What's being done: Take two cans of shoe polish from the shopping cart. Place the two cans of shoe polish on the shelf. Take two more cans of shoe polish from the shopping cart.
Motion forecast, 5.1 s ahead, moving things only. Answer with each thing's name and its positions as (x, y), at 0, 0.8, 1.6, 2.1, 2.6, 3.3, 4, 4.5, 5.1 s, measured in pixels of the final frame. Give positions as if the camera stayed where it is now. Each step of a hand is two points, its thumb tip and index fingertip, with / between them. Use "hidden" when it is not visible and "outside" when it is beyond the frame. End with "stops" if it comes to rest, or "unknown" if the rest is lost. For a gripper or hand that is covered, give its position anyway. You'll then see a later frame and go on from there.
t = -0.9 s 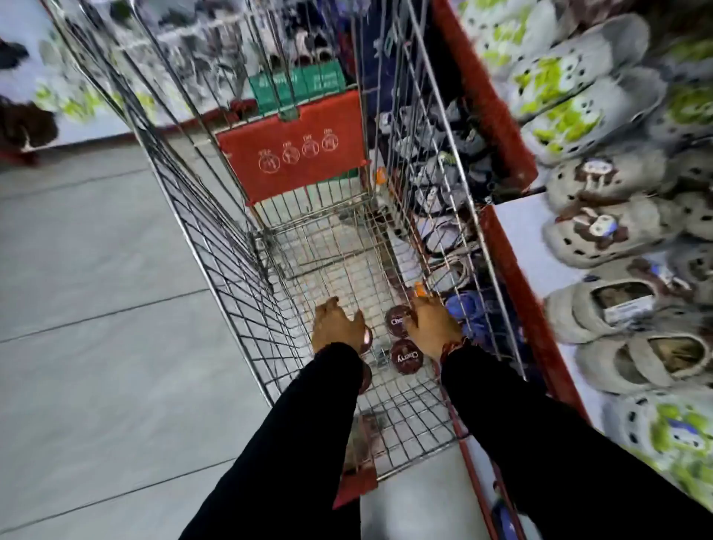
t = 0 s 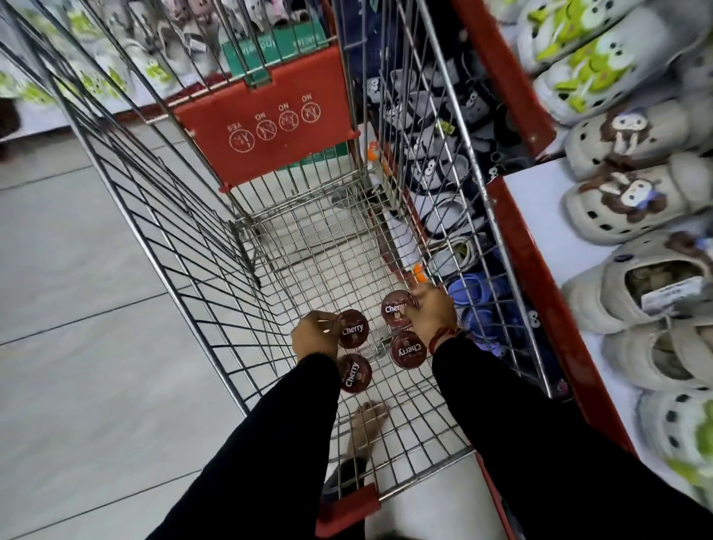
round maroon Cherry shoe polish tin: (352, 328) (562, 436) hidden hidden hidden hidden hidden hidden hidden
round maroon Cherry shoe polish tin: (399, 308) (684, 352) hidden hidden hidden hidden hidden hidden hidden
left hand: (342, 321)/(337, 321) (505, 376)/(476, 341) unknown
right hand: (406, 307)/(416, 295) outside unknown

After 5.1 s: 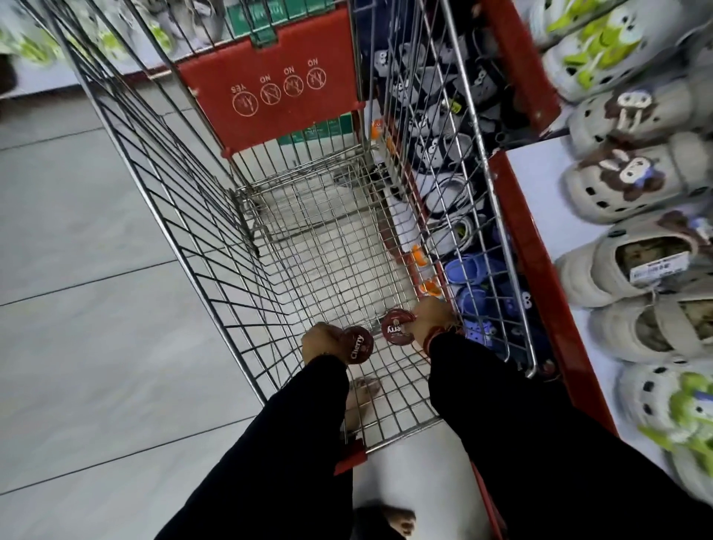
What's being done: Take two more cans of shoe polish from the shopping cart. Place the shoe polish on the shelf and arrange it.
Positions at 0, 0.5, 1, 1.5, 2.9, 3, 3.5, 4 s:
round maroon Cherry shoe polish tin: (355, 344) (354, 302) outside hidden hidden hidden hidden hidden
round maroon Cherry shoe polish tin: (398, 326) (425, 309) hidden hidden hidden hidden hidden hidden
left hand: (346, 338)/(342, 341) (338, 304)/(330, 292) outside/(659, 253) unknown
right hand: (401, 326)/(419, 314) (440, 313)/(448, 312) outside unknown

